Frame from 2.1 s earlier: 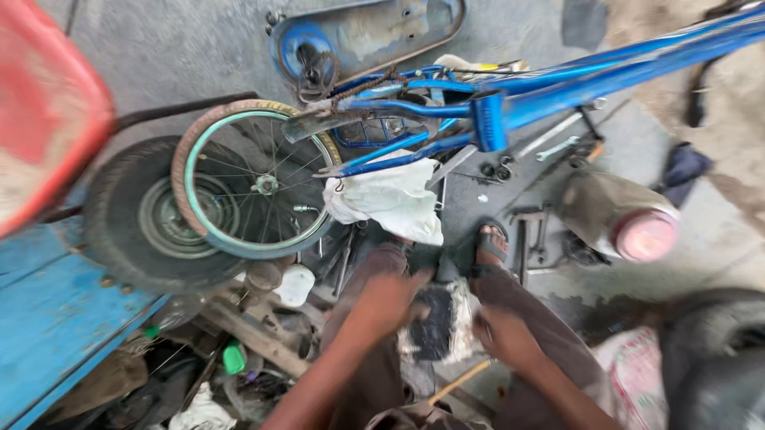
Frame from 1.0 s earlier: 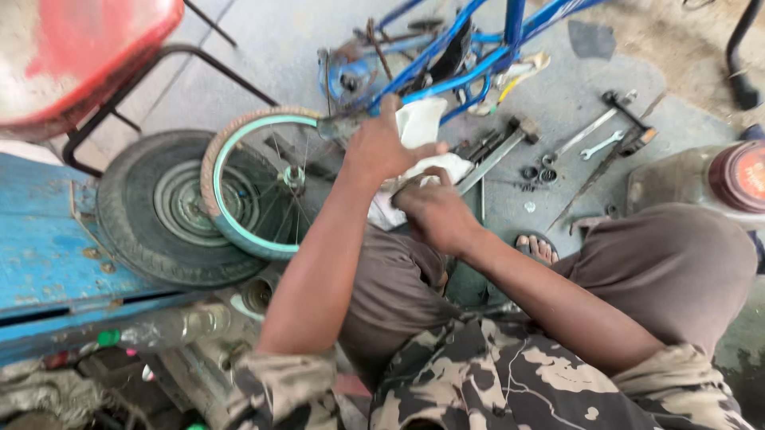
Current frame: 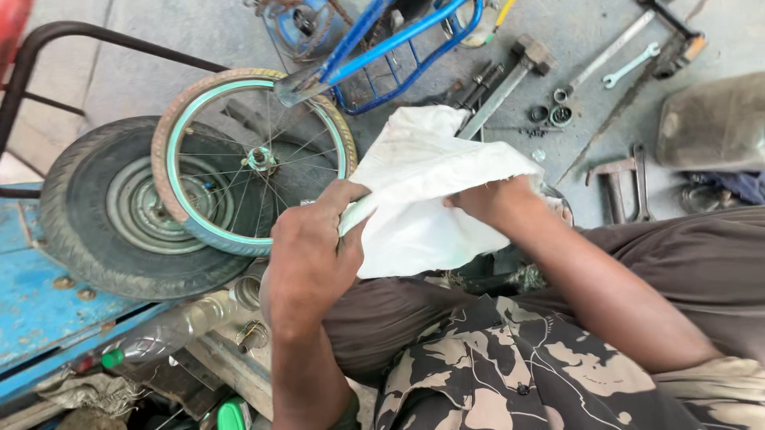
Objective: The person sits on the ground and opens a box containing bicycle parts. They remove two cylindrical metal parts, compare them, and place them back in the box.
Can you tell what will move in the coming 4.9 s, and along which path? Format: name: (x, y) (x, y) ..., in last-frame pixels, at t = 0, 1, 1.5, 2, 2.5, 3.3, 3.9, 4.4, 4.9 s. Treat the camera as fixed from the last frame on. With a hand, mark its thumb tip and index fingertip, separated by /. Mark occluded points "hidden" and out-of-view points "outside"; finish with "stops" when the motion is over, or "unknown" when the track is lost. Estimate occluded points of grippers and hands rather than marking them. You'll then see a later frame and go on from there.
white woven sack: (424, 191) (432, 178) (431, 184) (429, 161) (435, 173) (445, 195) (393, 188) (321, 161) (321, 161)
blue and white cardboard box: hidden hidden hidden hidden hidden hidden (429, 228) (659, 253) (563, 177)
clear plastic bag: hidden hidden hidden hidden hidden hidden hidden (637, 289) (546, 194)
left hand: (370, 208)/(365, 190) (358, 195)/(345, 180) (368, 209)/(353, 203) (371, 221)/(362, 207) (392, 241)/(388, 236) (420, 243)/(405, 240) (345, 183)/(329, 175) (286, 164)/(253, 131) (550, 182)/(533, 142)
right hand: (449, 205)/(446, 164) (409, 209)/(408, 202) (418, 172)/(418, 165) (434, 170)/(433, 160) (423, 179)/(421, 166) (428, 221)/(426, 201) (444, 254)/(450, 217) (754, 241)/(755, 164) (646, 112)/(629, 110)

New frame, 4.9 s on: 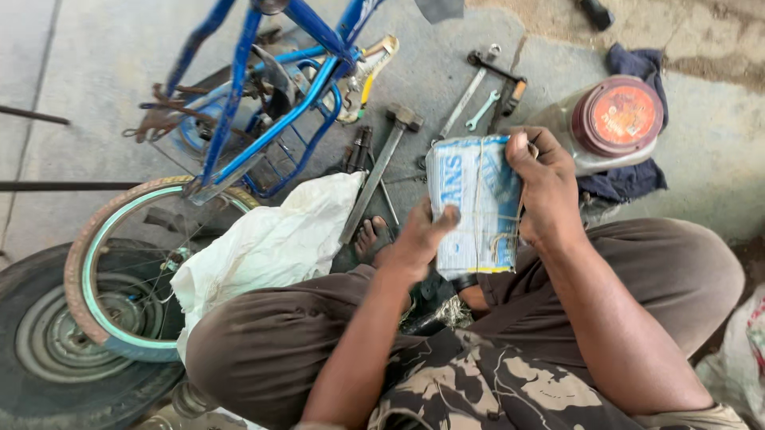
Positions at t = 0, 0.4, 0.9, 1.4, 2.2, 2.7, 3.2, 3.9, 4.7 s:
blue and white cardboard box: (475, 203) (453, 158) (431, 156) (431, 158) (443, 166) (437, 165) (431, 166) (407, 155) (423, 175)
thin white string: (480, 209) (464, 160) (437, 168) (444, 166) (478, 152) (441, 167) (441, 175) (540, 117) (435, 178)
clear plastic bag: (466, 221) (445, 173) (427, 171) (427, 174) (438, 186) (432, 180) (414, 175) (399, 169) (418, 193)
left hand: (463, 210)/(448, 180) (424, 157)/(440, 152) (411, 155)/(422, 149) (421, 158)/(426, 152) (439, 171)/(434, 156) (422, 166)/(436, 159) (393, 161)/(423, 149) (379, 153)/(397, 143) (401, 164)/(412, 155)
right hand: (515, 137)/(505, 138) (493, 137)/(501, 121) (468, 179)/(444, 166) (458, 180)/(454, 170) (487, 135)/(521, 127) (463, 167)/(473, 122) (479, 154)/(485, 147) (624, 94)/(647, 79) (452, 165)/(462, 149)

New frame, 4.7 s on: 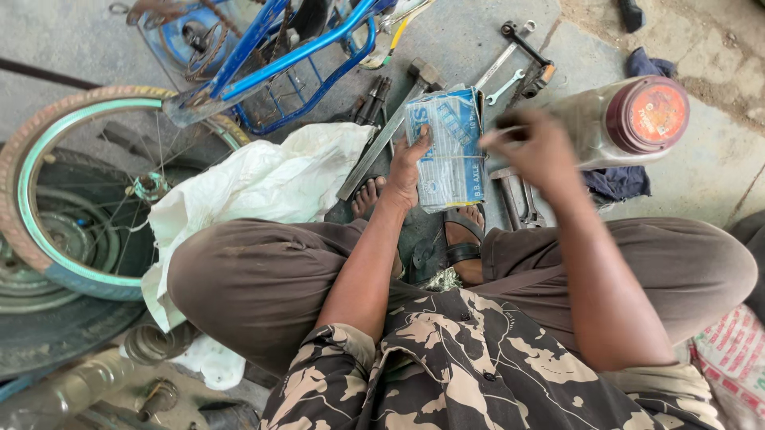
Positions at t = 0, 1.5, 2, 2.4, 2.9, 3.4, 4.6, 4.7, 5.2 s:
blue and white cardboard box: (446, 149) (456, 168) (452, 170) (460, 174) (439, 174) (456, 167) (450, 179) stops
thin white string: (460, 155) (574, 148) (597, 158) (597, 155) (595, 155) (595, 152) (587, 154) (590, 153) (585, 146)
clear plastic bag: (440, 167) (385, 171) (385, 171) (385, 171) (385, 171) (385, 171) hidden hidden hidden
left hand: (426, 132)/(437, 125) (446, 188)/(422, 148) (450, 190)/(455, 141) (452, 171)/(448, 118) (421, 181)/(421, 181) (423, 156)/(436, 126) (441, 168)/(442, 145) (448, 171)/(446, 152) (446, 186)/(439, 157)
right hand: (486, 144)/(498, 128) (520, 187)/(533, 144) (519, 181)/(536, 136) (523, 180)/(538, 136) (521, 177)/(539, 136) (526, 179)/(543, 136) (518, 183)/(531, 141) (519, 180)/(532, 139) (515, 177)/(526, 138)

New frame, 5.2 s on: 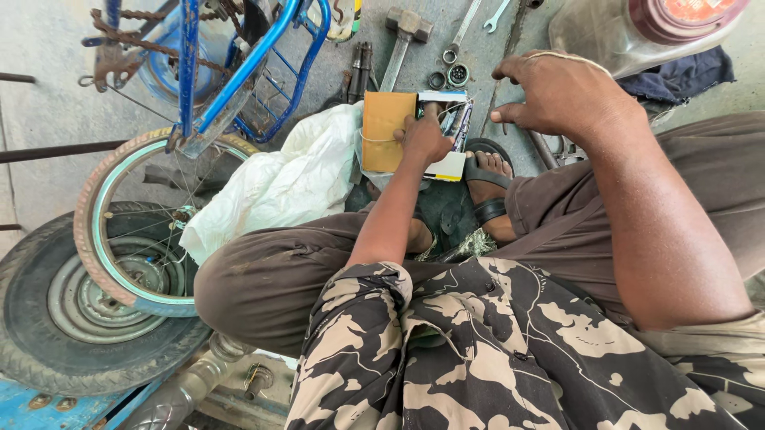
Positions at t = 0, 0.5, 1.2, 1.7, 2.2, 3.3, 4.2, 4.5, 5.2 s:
thin white string: (564, 56) (566, 75) (540, 78) (505, 79) (465, 80) hidden hidden (524, 27) (517, 37)
printed plastic axle pouch: hidden hidden (445, 88) (444, 70) (460, 86) outside outside (478, 35) (467, 43)
black metal axle: hidden hidden hidden hidden hidden (347, 44) (371, 89) (348, 82) (350, 78)
left hand: (450, 141)/(434, 113) (447, 138)/(440, 133) (426, 115)/(428, 103) (387, 66)/(403, 65) (398, 71)/(419, 72) (295, 68)/(303, 57) (318, 58)/(329, 44) (285, 75)/(292, 65) (288, 82)/(295, 77)
right hand: (495, 118)/(498, 70) (494, 135)/(500, 85) (472, 152)/(475, 85) (471, 116)/(474, 74) (480, 92)/(487, 51) outside outside (540, 20)/(545, 12) (530, 27)/(534, 21)

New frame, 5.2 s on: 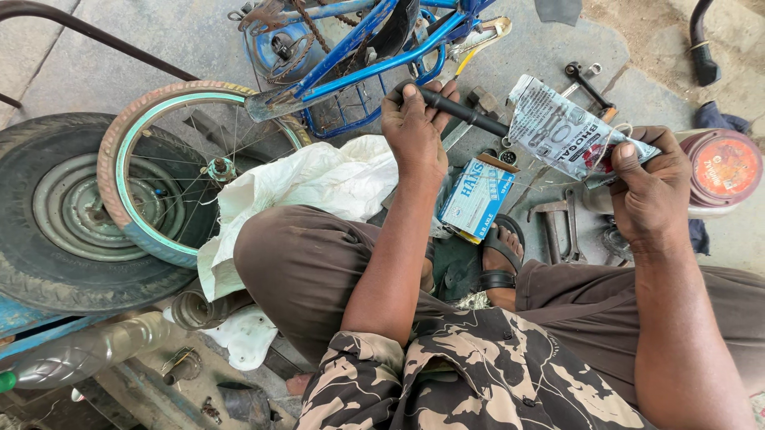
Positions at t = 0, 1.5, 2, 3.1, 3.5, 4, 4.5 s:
thin white string: (610, 146) hidden (595, 168) (630, 159) (610, 178) stops
printed plastic axle pouch: (568, 131) (553, 134) (656, 133) (730, 151) (747, 165) (748, 150) outside
black metal axle: (460, 111) (522, 93) (568, 139) hidden hidden hidden hidden
left hand: (411, 87)/(415, 88) (544, 147)/(516, 66) (560, 169)/(557, 96) (506, 235)/(509, 229) (444, 186)/(437, 182) (471, 207)/(469, 192) (477, 204)/(470, 196)
right hand: (625, 143)/(627, 141) (568, 169)/(563, 150) (580, 154)/(567, 154) (676, 141)/(707, 130) (685, 153)/(718, 139) (688, 155)/(694, 151) (672, 154)/(676, 152)

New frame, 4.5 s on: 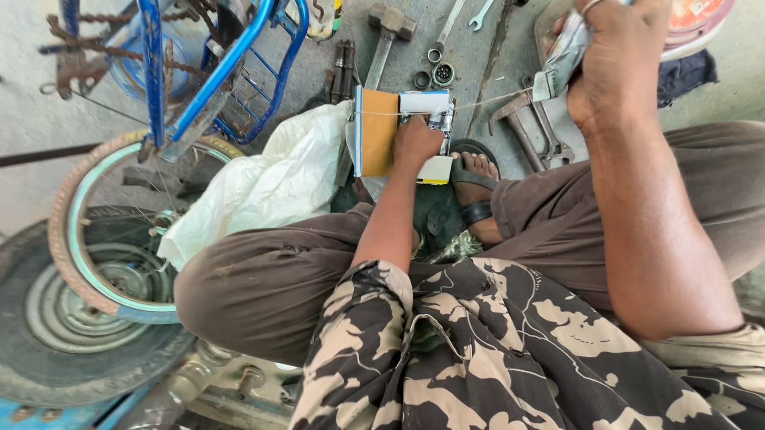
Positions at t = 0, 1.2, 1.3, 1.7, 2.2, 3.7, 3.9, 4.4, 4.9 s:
thin white string: (484, 102) (503, 59) stops
printed plastic axle pouch: (562, 57) (422, 129) (422, 131) (440, 129) (440, 129) hidden hidden hidden hidden
axle in printed wrapper: hidden (396, 162) (384, 153) (392, 137) (419, 142) (422, 122) (420, 124) (422, 124) (429, 119)
left hand: (433, 131)/(424, 125) (411, 179)/(400, 156) (412, 157)/(395, 159) (402, 137)/(386, 134) (422, 141)/(407, 136) (432, 125)/(412, 127) (424, 126)/(408, 128) (433, 131)/(413, 129) (425, 139)/(416, 134)
right hand: outside (426, 163)/(430, 137) (428, 160)/(432, 137) (459, 86)/(479, 50) (470, 129)/(462, 125) (436, 188)/(435, 136) (465, 179)/(450, 143) (451, 144)/(451, 140) (454, 136)/(460, 123)

